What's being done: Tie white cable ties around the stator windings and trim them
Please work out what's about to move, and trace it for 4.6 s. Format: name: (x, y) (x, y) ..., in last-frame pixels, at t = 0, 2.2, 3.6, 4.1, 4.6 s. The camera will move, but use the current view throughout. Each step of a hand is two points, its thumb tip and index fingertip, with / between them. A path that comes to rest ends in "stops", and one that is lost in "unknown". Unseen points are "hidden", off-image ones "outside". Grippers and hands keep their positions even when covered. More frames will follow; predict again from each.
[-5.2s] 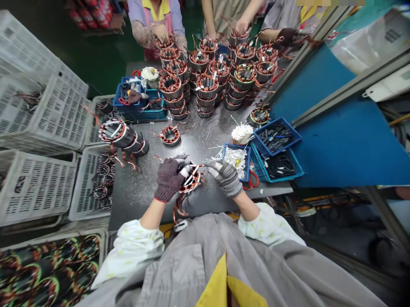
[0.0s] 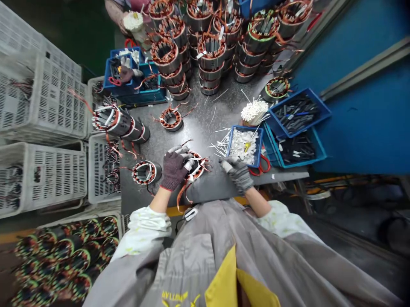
copper-wound stator with white rim: (193, 166) (191, 167) (187, 168) (188, 168) (166, 148)
left hand: (190, 161)/(190, 157) (187, 158)/(187, 151) (181, 169)/(173, 160) (191, 178)/(186, 164) (174, 152)/(171, 147)
right hand: (223, 162)/(220, 162) (186, 143)/(182, 138) (178, 164)/(184, 163) unknown

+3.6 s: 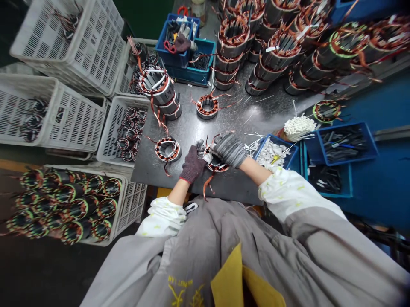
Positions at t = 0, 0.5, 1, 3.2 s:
copper-wound stator with white rim: (216, 157) (220, 158) (199, 131) (192, 129)
left hand: (210, 156)/(203, 144) (219, 168)/(218, 153) (207, 137)/(203, 131) (213, 163)/(216, 164)

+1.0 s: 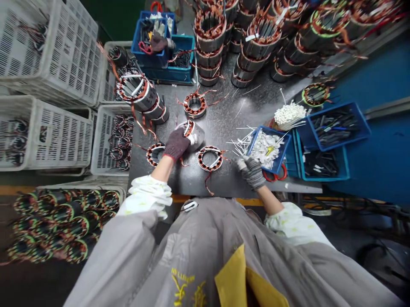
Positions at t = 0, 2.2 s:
left hand: (197, 138)/(192, 133) (208, 164)/(210, 164)

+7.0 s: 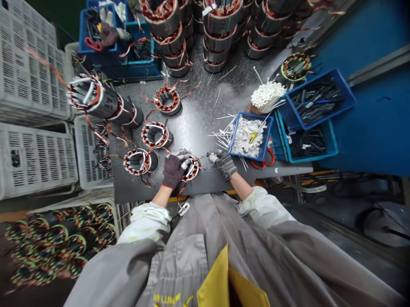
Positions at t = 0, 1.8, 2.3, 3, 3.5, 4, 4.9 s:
copper-wound stator with white rim: (188, 167) (183, 165) (167, 157) stops
black and green marker pen: hidden hidden hidden (326, 100) (156, 211) (164, 160) hidden
left hand: (187, 161)/(187, 157) (194, 178)/(190, 165) (183, 154)/(170, 150) (187, 198)/(190, 184) (163, 217)/(160, 205) (114, 179)/(113, 176) (133, 178)/(129, 174)
right hand: (207, 155)/(207, 156) (211, 156)/(212, 158) (321, 101)/(319, 105) (309, 115)/(309, 111) (146, 211)/(154, 211) (169, 156)/(175, 162) unknown

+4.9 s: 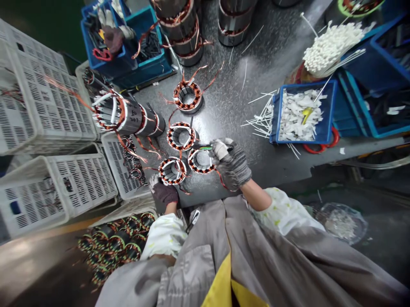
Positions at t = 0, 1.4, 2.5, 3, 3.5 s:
black and green marker pen: hidden (181, 171) (186, 204) (205, 215) (234, 149)
left hand: (168, 186)/(162, 183) (171, 186)/(165, 182) (194, 221)/(182, 197) (205, 226)/(198, 205) (182, 201)/(172, 190)

